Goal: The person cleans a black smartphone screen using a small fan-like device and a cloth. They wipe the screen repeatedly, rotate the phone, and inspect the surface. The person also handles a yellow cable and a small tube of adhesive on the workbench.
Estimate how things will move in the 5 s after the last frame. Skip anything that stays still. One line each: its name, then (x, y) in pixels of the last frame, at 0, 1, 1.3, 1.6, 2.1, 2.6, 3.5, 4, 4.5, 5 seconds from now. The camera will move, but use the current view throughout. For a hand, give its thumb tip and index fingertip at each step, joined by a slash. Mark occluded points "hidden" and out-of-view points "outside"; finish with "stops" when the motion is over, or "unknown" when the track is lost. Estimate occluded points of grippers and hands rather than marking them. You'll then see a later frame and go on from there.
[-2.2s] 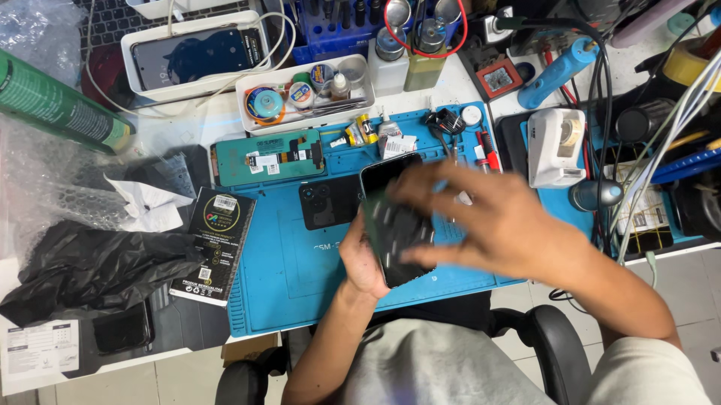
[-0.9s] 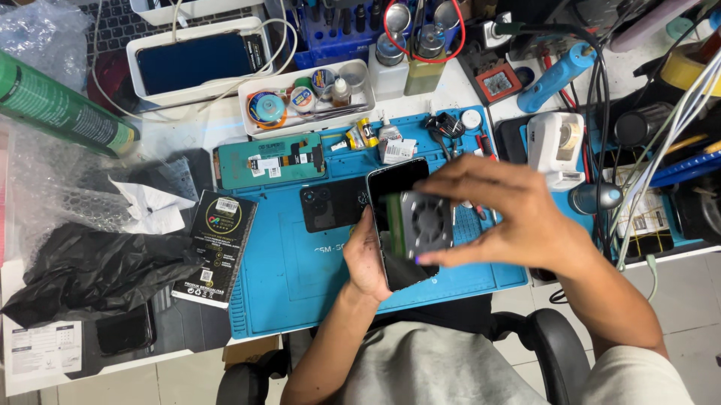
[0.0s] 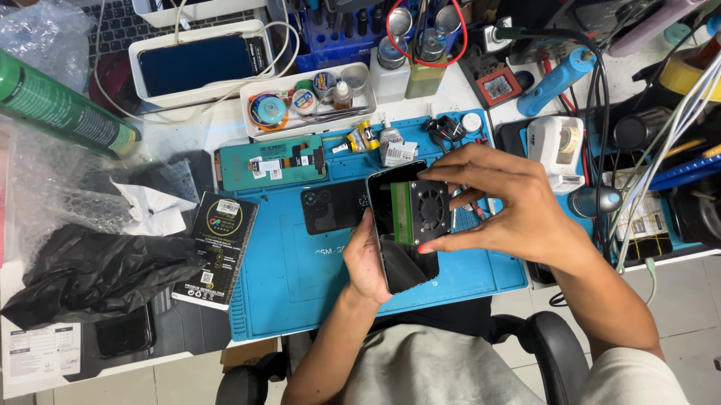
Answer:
black smartphone: (402, 226) (399, 225) (401, 231) (401, 228) (403, 233) (387, 226) (399, 227) stops
small green and black fan device: (422, 211) (397, 281) (413, 202) (400, 247) (402, 212) (437, 205) (407, 230) (395, 276) (468, 179) (401, 232)
left hand: (366, 210)/(407, 200) (361, 215)/(408, 205) (363, 214)/(416, 214) (362, 215)/(404, 217) (367, 217)/(409, 206) (345, 211)/(393, 194) (364, 216)/(410, 206) (364, 222)/(411, 207) (367, 221)/(417, 216) (370, 233)/(405, 213)
right hand: (430, 246)/(426, 171) (419, 308)/(392, 250) (416, 236)/(418, 167) (412, 273)/(399, 208) (412, 246)/(404, 177) (441, 235)/(447, 169) (417, 253)/(414, 196) (410, 293)/(393, 243) (447, 206)/(485, 145) (394, 264)/(424, 195)

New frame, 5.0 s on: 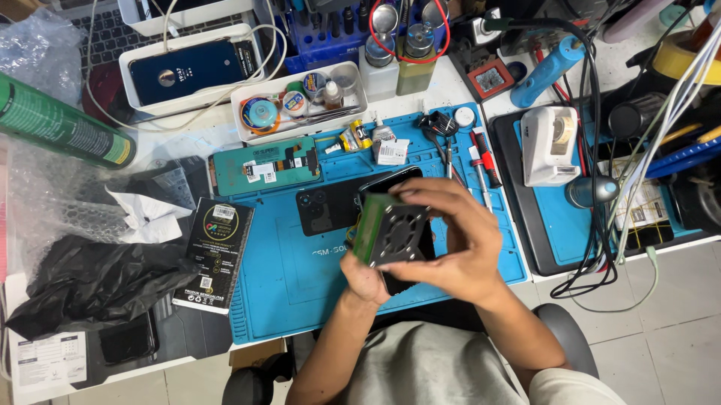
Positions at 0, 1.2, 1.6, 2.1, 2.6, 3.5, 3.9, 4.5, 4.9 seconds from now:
black smartphone: (397, 230) (388, 229) (386, 230) (386, 230) (387, 231) (387, 228) (388, 229) (385, 225) (381, 226)
small green and black fan device: (390, 232) (406, 214) (415, 198) (445, 181) (449, 180) (394, 219) (408, 201) (404, 293) (433, 295)
left hand: (363, 233)/(398, 212) (353, 228)/(388, 206) (350, 230)/(380, 206) (350, 226)/(384, 204) (352, 229)/(389, 206) (352, 229)/(390, 208) (351, 229)/(385, 207) (346, 221)/(393, 193) (341, 220)/(386, 187)
right hand: (385, 264)/(410, 194) (386, 240)/(439, 190) (392, 226)/(448, 181) (415, 201)/(472, 165) (420, 200)/(472, 166) (381, 248)/(423, 193) (387, 231)/(431, 178) (409, 323)/(403, 263) (440, 326)/(435, 270)

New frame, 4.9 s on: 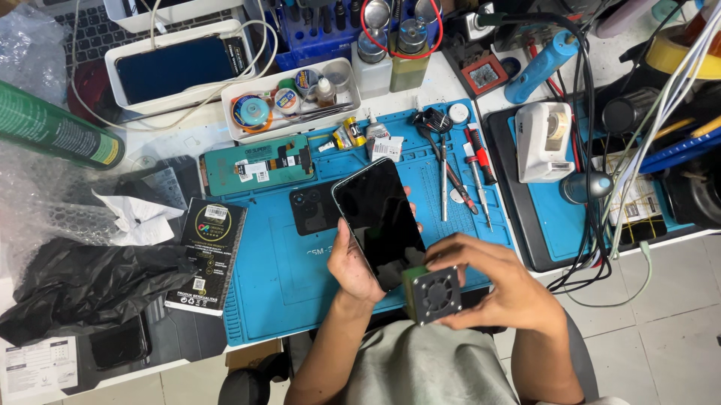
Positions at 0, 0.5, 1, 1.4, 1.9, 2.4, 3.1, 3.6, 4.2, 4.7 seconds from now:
black smartphone: (380, 224) (393, 232) (386, 228) (381, 227) (395, 237) (365, 221) (405, 234) (379, 225) (387, 227) (393, 232)
small green and black fan device: (433, 294) (446, 211) (391, 294) (438, 274) (418, 227) (411, 304) (415, 257) (442, 249) (396, 302) (454, 211)
left hand: (339, 218)/(385, 184) (353, 228)/(391, 210) (345, 227)/(397, 202) (338, 222)/(392, 189) (358, 230)/(397, 211) (317, 219)/(376, 180) (364, 234)/(407, 217) (338, 218)/(390, 191) (344, 217)/(398, 193) (351, 221)/(395, 201)
right hand: (440, 324)/(434, 268) (434, 240)/(466, 181) (406, 320)/(392, 267) (449, 304)/(439, 249) (415, 258)/(435, 194) (428, 327)/(404, 273) (422, 285)/(433, 227) (448, 277)/(446, 222) (415, 325)/(394, 274) (444, 241)/(470, 183)

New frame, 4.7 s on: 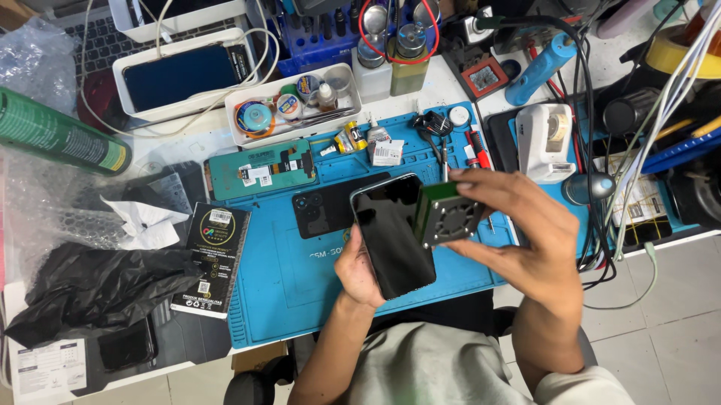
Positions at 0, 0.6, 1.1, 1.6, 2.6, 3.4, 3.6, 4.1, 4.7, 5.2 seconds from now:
small green and black fan device: (449, 215) (402, 311) (395, 277) (444, 233) (415, 212) (445, 210) (400, 233) (425, 307) (391, 256) (420, 297)
left hand: (351, 225)/(395, 205) (352, 222)/(404, 196) (355, 222)/(405, 206) (352, 225)/(394, 205) (352, 225)/(384, 207) (353, 228)/(390, 210) (353, 228)/(384, 207) (349, 221)/(407, 195) (351, 231)/(394, 211) (346, 224)/(404, 197)
right hand: (440, 244)/(464, 187) (423, 335)/(395, 282) (403, 303)/(390, 248) (444, 265)/(450, 203) (405, 247)/(430, 180) (435, 239)/(462, 175) (405, 264)/(415, 204) (449, 332)/(408, 282) (399, 283)/(400, 221) (436, 324)/(408, 272)

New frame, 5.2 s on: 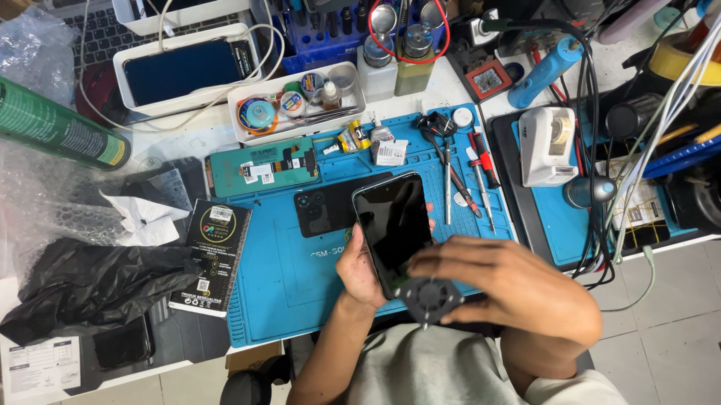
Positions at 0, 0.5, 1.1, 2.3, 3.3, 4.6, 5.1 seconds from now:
small green and black fan device: (428, 297) (408, 250) (410, 269) (454, 210) (466, 206) (400, 312) (459, 220)
left hand: (352, 222)/(410, 197) (357, 227)/(397, 210) (357, 227)/(392, 208) (358, 223)/(396, 210) (355, 224)/(405, 211) (352, 226)/(404, 199) (357, 220)/(397, 204)
right hand: (444, 324)/(416, 271) (410, 278)/(426, 218) (420, 297)/(426, 233) (441, 247)/(471, 179) (452, 246)/(483, 176) (420, 343)/(386, 284) (452, 250)/(470, 186)

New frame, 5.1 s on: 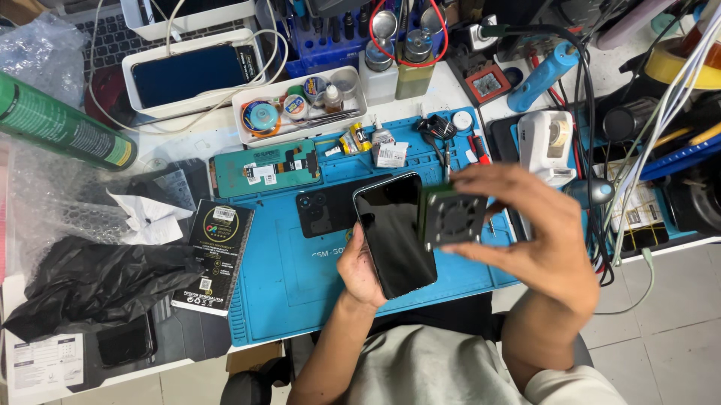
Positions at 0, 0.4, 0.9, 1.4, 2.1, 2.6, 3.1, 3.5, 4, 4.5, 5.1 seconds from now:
small green and black fan device: (453, 218) (400, 272) (395, 252) (408, 307) (409, 302) (422, 210) (399, 252) (394, 286) (424, 225) (429, 206) (431, 210)
left hand: (355, 221)/(394, 205) (353, 226)/(397, 212) (351, 228)/(402, 215) (354, 222)/(407, 201) (352, 228)/(404, 208) (353, 225)/(385, 207) (350, 222)/(397, 210) (355, 229)/(414, 221) (362, 224)/(403, 218) (356, 223)/(392, 213) (354, 225)/(388, 218)
right hand: (447, 248)/(463, 185) (417, 303)/(407, 242) (403, 282)/(398, 216) (429, 332)/(395, 279) (429, 325)/(400, 273) (411, 250)/(436, 177) (410, 288)/(403, 224) (409, 314)/(396, 253) (404, 261)/(447, 197) (404, 236)/(454, 185) (407, 244)/(457, 185)

